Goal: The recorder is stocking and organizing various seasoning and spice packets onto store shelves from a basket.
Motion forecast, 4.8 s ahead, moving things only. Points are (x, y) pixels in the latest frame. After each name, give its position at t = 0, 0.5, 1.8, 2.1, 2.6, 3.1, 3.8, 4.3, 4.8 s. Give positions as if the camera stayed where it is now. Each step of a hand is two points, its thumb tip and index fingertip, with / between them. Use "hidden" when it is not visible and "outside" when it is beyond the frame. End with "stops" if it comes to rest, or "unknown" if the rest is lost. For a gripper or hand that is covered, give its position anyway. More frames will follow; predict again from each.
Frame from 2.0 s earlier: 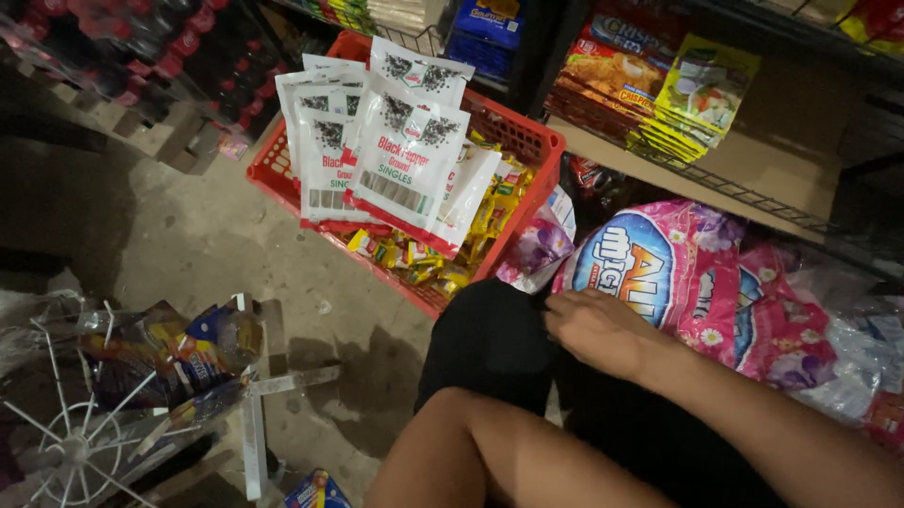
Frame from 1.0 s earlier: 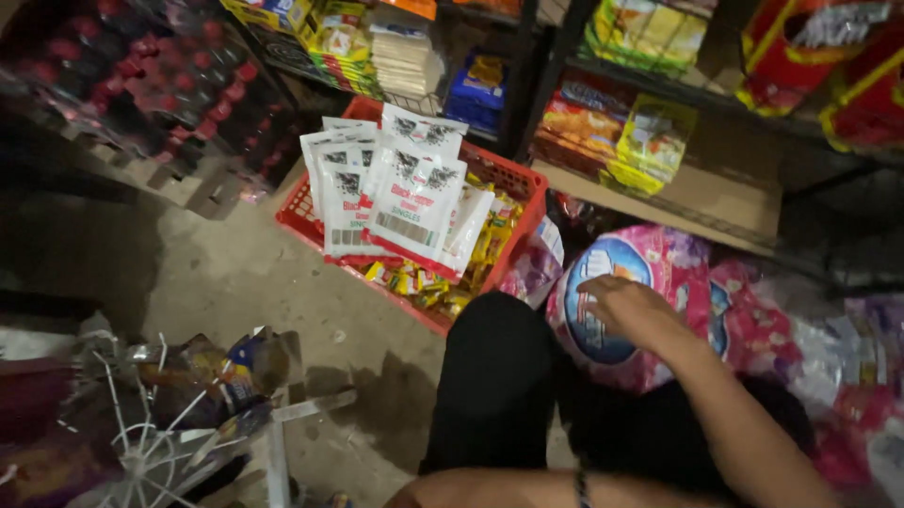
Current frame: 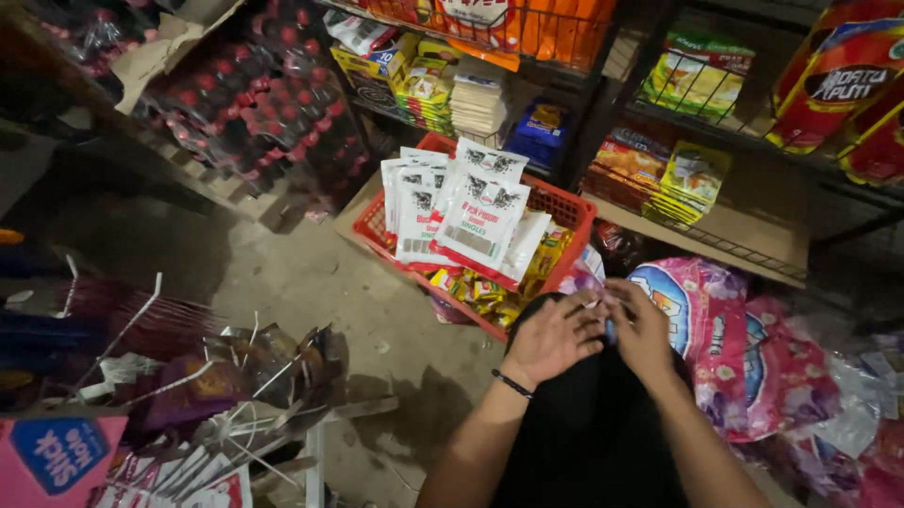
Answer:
white black pepper singles packet: (480, 222) (473, 221) (496, 246) (572, 241) (671, 268) (667, 270) (672, 277) (670, 281) (685, 299)
left hand: (550, 300)/(591, 296) (464, 234)/(461, 228) (478, 243)/(482, 239) (555, 251)/(548, 233) outside unknown
right hand: (611, 302)/(611, 283) (517, 241)/(530, 222) (534, 245)/(526, 253) (615, 257)/(610, 244) (696, 286)/(693, 275) (693, 290)/(688, 280) (691, 297)/(689, 285) (694, 301)/(690, 289) (717, 315)/(726, 308)

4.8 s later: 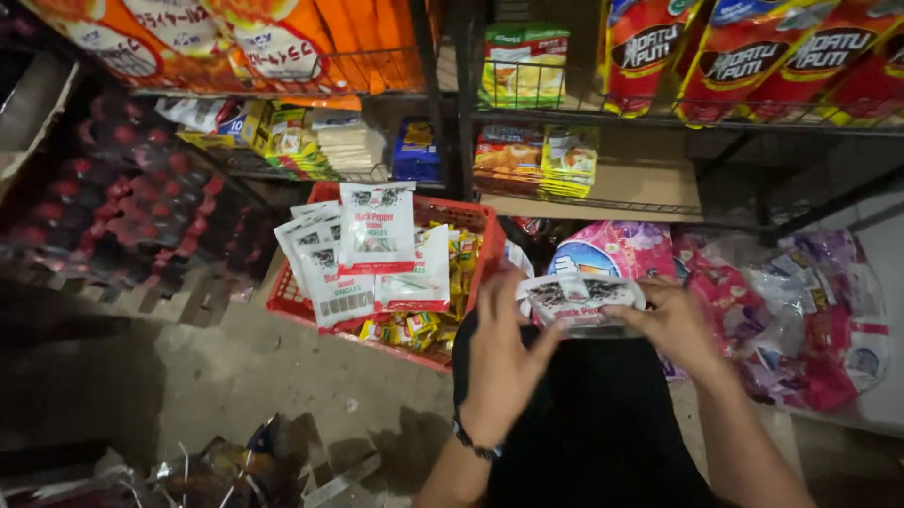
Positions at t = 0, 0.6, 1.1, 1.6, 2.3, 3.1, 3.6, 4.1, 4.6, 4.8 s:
white black pepper singles packet: (582, 303) (579, 159) outside outside outside outside outside outside (524, 17) (524, 17)
white black pepper singles packet: (377, 227) (377, 227) (377, 227) (377, 227) (377, 227) (377, 227) (377, 227) (377, 227) (370, 251) (381, 243)
left hand: (565, 322)/(536, 279) (516, 207)/(500, 154) (492, 13)/outside outside outside outside unknown
right hand: (610, 313)/(618, 301) (621, 169)/(596, 128) outside outside outside outside outside (423, 335)/(416, 329) (426, 291)/(424, 276) (418, 284)/(422, 265)

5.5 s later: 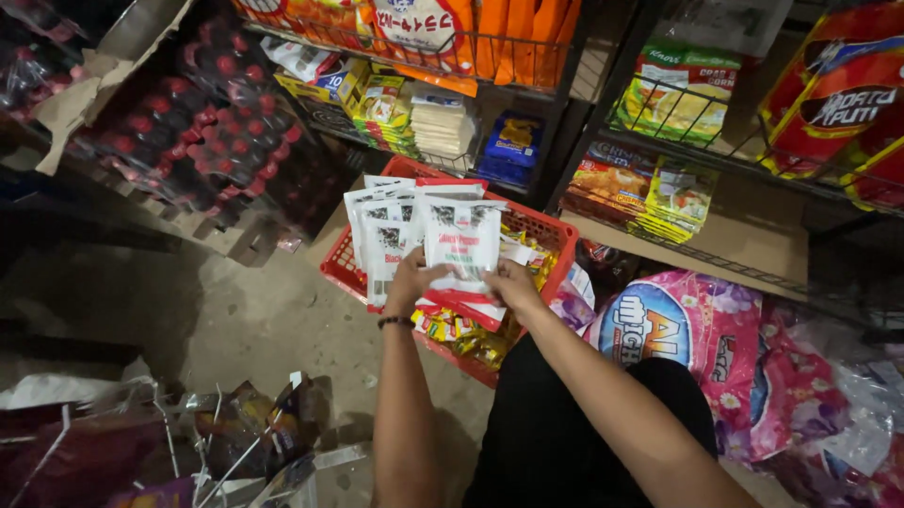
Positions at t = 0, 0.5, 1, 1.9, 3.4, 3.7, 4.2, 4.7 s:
white black pepper singles packet: (460, 250) (519, 288) (606, 318) (617, 285) (740, 5) (725, 21) (709, 62) (709, 62)
left hand: (450, 267)/(444, 252) (509, 315)/(507, 290) (603, 365)/(609, 337) (612, 341)/(599, 293) (696, 57)/(676, 56) (710, 50)/(668, 76) (609, 181)/(608, 166) (483, 326)/(483, 319)
right hand: (484, 273)/(484, 266) (555, 320)/(554, 293) (618, 373)/(614, 329) (659, 344)/(673, 291) (756, 69)/(754, 71) (753, 66)/(745, 97) (741, 130)/(751, 103) (531, 288)/(522, 280)

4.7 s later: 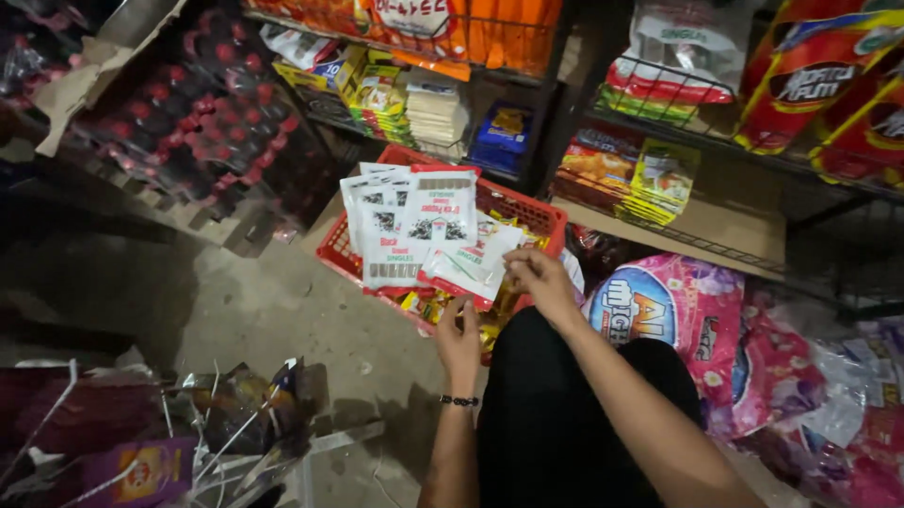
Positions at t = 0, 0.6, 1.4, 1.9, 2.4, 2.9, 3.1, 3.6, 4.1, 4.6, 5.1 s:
white granulated garlic singles packet: (473, 262) (476, 256) (471, 274) (431, 287) (502, 241) (719, 55) (763, 1) outside outside (706, 28) (706, 28)
left hand: (469, 303)/(470, 296) (450, 266)/(425, 248) (450, 293)/(448, 277) (410, 299)/(410, 290) (477, 286)/(440, 249) (660, 128)/(669, 70) (721, 57)/(709, 4) outside (692, 23)/(690, 23) (689, 111)/(695, 66) (471, 321)/(468, 308)
right hand: (516, 264)/(507, 258) (490, 264)/(498, 250) (483, 288)/(483, 270) (471, 311)/(469, 293) (546, 282)/(547, 249) (767, 126)/(786, 67) (819, 50)/outside (804, 16)/outside (789, 35)/(779, 19) (757, 137)/(753, 102) (501, 278)/(493, 269)

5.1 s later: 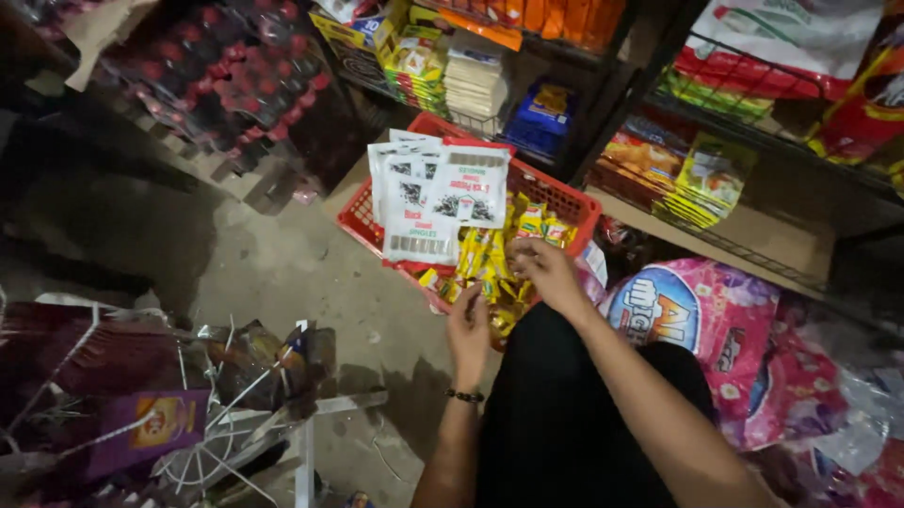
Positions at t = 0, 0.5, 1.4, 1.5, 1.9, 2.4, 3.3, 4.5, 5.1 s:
white black pepper singles packet: (469, 183) (455, 174) (579, 276) (624, 263) (730, 270) (804, 315) (831, 363) (810, 339) (821, 305)
left hand: (483, 296)/(481, 284) (449, 219)/(460, 207) (465, 227)/(520, 225) (488, 247)/(547, 223) (654, 319)/(638, 282) (678, 337)/(676, 313) (701, 335)/(691, 305) (689, 318)/(680, 286) (679, 319)/(671, 303)
right hand: (518, 256)/(512, 246) (488, 234)/(492, 216) (611, 300)/(602, 281) (635, 300)/(627, 282) (692, 308)/(689, 284) (712, 329)/(714, 301) (728, 337)/(729, 316) (700, 350)/(694, 321) (703, 340)/(704, 313)

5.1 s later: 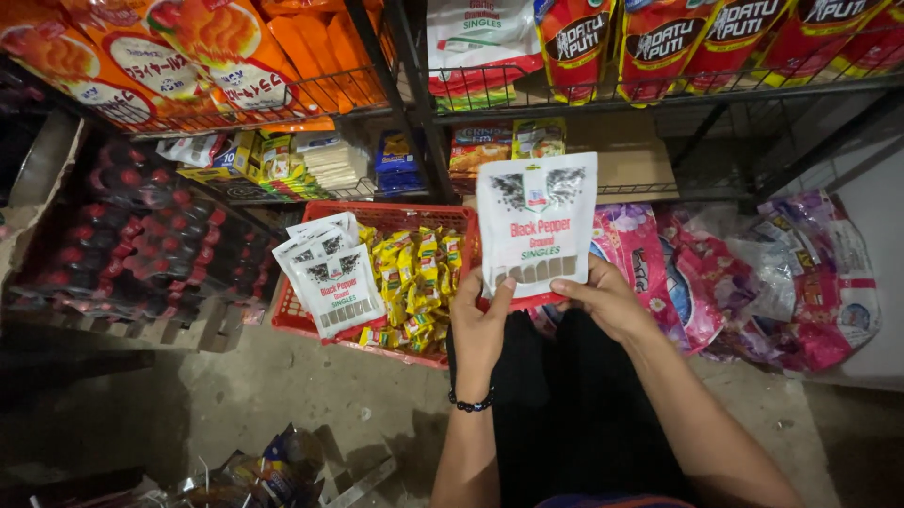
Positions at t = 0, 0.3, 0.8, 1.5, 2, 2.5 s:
white black pepper singles packet: (537, 230) (517, 207) (488, 57) outside outside outside
left hand: (510, 280)/(505, 271) (504, 279)/(475, 252) (456, 154)/(445, 125) (429, 48)/(426, 21) (449, 54)/(447, 26) (495, 14)/(475, 4)
right hand: (558, 285)/(554, 264) (562, 263)/(563, 233) (542, 132)/(558, 66) (507, 39)/outside (506, 61)/(503, 30) (512, 73)/(510, 28)

